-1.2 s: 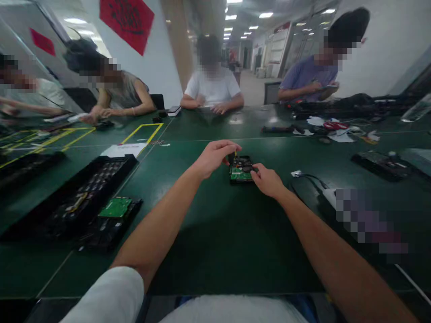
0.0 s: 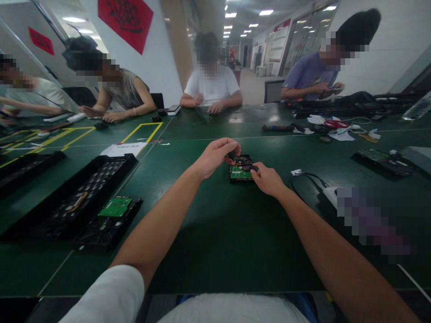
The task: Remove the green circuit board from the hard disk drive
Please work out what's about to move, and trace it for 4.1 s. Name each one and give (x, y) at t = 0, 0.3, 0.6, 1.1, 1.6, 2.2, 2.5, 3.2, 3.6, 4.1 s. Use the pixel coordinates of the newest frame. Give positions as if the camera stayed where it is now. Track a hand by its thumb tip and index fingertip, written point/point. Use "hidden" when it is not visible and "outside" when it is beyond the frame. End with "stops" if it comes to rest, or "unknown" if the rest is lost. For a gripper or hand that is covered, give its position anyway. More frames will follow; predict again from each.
right hand: (252, 170)/(252, 166) (252, 170)/(252, 166) (252, 171)/(253, 166) (252, 170)/(253, 166) (252, 170)/(252, 166) (263, 164)/(261, 163) (268, 167)/(271, 164) (262, 172)/(262, 172) (263, 168)/(261, 170) (241, 174)/(240, 174)

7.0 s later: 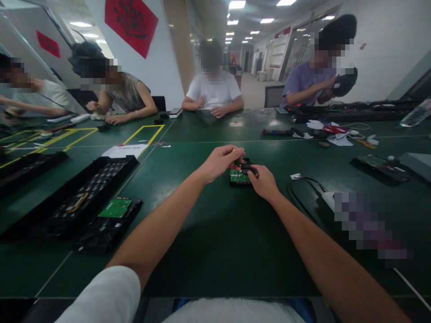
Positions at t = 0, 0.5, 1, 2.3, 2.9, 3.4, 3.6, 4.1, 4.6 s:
black hard disk drive with green circuit board: (241, 173) (240, 173) (242, 173) (239, 174) (240, 172) (238, 180) (239, 181) (240, 181) (235, 180)
yellow and black screwdriver: (238, 161) (233, 152) (235, 157) (235, 156) (242, 154) (252, 159) (256, 159) (261, 161) (260, 161)
left hand: (245, 149)/(245, 156) (245, 150)/(245, 155) (244, 161)/(238, 140) (237, 162)/(238, 143) (233, 153)/(235, 155) (228, 182)/(225, 172) (233, 194)/(229, 174) stops
right hand: (250, 171)/(249, 167) (250, 169)/(250, 167) (251, 169)/(251, 167) (237, 161)/(235, 151) (242, 161)/(238, 145) (250, 165)/(248, 147) (253, 166)/(253, 148) (256, 167)/(259, 149) (255, 167)/(261, 149)

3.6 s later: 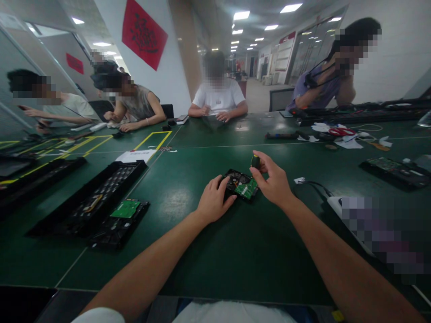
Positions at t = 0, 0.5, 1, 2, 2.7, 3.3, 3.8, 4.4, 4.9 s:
left hand: (235, 197)/(230, 177) (234, 198)/(233, 178) (232, 197)/(230, 179) (235, 202)/(238, 185) stops

